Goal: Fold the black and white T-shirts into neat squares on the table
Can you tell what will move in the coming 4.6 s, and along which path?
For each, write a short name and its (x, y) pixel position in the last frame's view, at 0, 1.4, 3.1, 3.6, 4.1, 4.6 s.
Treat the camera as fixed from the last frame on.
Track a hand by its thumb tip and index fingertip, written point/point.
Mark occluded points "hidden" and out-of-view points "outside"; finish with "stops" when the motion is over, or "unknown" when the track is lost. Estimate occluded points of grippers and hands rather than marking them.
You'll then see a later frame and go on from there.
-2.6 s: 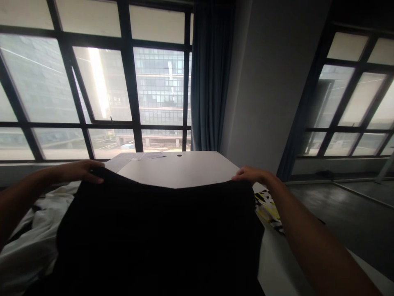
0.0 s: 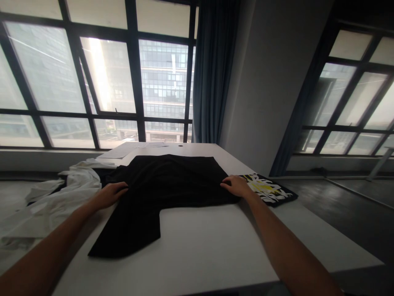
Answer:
black T-shirt with pink lettering: (169, 185) (202, 175) (204, 165) (172, 211) (176, 184) (177, 184)
left hand: (130, 190)/(130, 192) (170, 170)/(175, 164) (169, 174)/(168, 173) (61, 176)/(92, 171) (152, 165)/(145, 163) (135, 196)/(135, 184)
right hand: (220, 184)/(221, 183) (173, 181)/(173, 167) (238, 93)/(224, 101) unknown

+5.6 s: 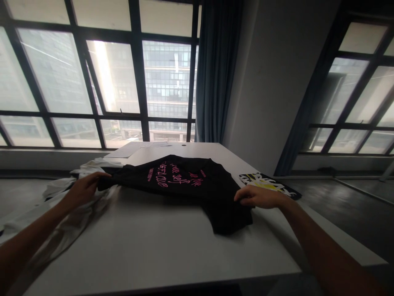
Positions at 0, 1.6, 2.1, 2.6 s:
black T-shirt with pink lettering: (182, 181) (171, 192) (173, 189) (175, 187)
right hand: (240, 206)/(234, 206) (196, 155)/(198, 154) (193, 172)/(197, 168) (213, 176)/(210, 174)

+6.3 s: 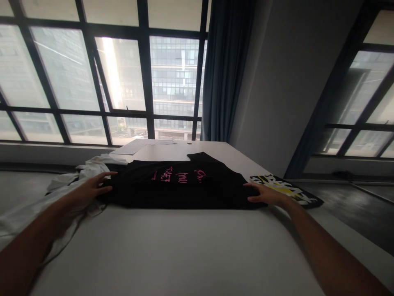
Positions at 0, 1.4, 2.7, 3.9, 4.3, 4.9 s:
black T-shirt with pink lettering: (180, 186) (176, 190) (175, 191) (173, 196) (174, 198) (174, 192)
right hand: (248, 198)/(242, 185) (236, 175)/(239, 167) (213, 183)/(214, 176) (209, 166)/(210, 164) (205, 159)/(207, 159) (217, 151)/(217, 149)

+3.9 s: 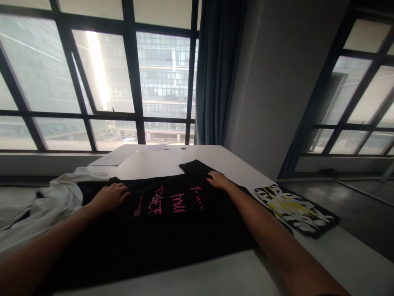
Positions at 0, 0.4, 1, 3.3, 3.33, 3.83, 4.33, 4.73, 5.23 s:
black T-shirt with pink lettering: (166, 220) (168, 219) (167, 217) (167, 225) (167, 225) (170, 225) (172, 224) (161, 226) (163, 209)
right hand: (207, 179)/(208, 175) (202, 168)/(203, 168) (216, 161)/(216, 158) (239, 216)/(253, 225) (241, 212)/(255, 222) (239, 223)/(251, 212) (241, 214)/(236, 201) (226, 186)/(221, 179) (194, 157)/(189, 152)

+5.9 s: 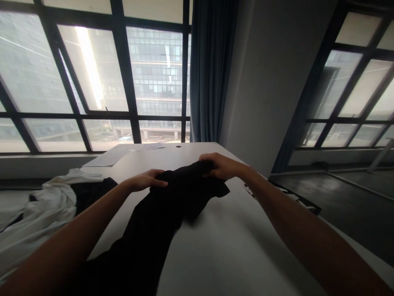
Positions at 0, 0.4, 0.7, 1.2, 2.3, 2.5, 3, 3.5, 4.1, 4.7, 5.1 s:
black T-shirt with pink lettering: (161, 212) (154, 202) (147, 215) (145, 219) (166, 229) (167, 251) (166, 247) (167, 252) (165, 268) (166, 253) (166, 251)
left hand: (168, 183)/(172, 176) (156, 152)/(143, 146) (146, 190)/(138, 185) (138, 224)/(132, 220) (139, 268)/(155, 235) outside/(149, 279) outside outside (130, 281)/(135, 264) (126, 284)/(136, 273) outside
right hand: (204, 175)/(199, 170) (187, 148)/(189, 136) (169, 200)/(179, 202) (164, 217)/(167, 205) (201, 233)/(191, 213) (210, 258)/(197, 238) (209, 255)/(198, 243) outside/(183, 277) (198, 265)/(201, 249) (214, 237)/(203, 238) (226, 254)/(203, 246)

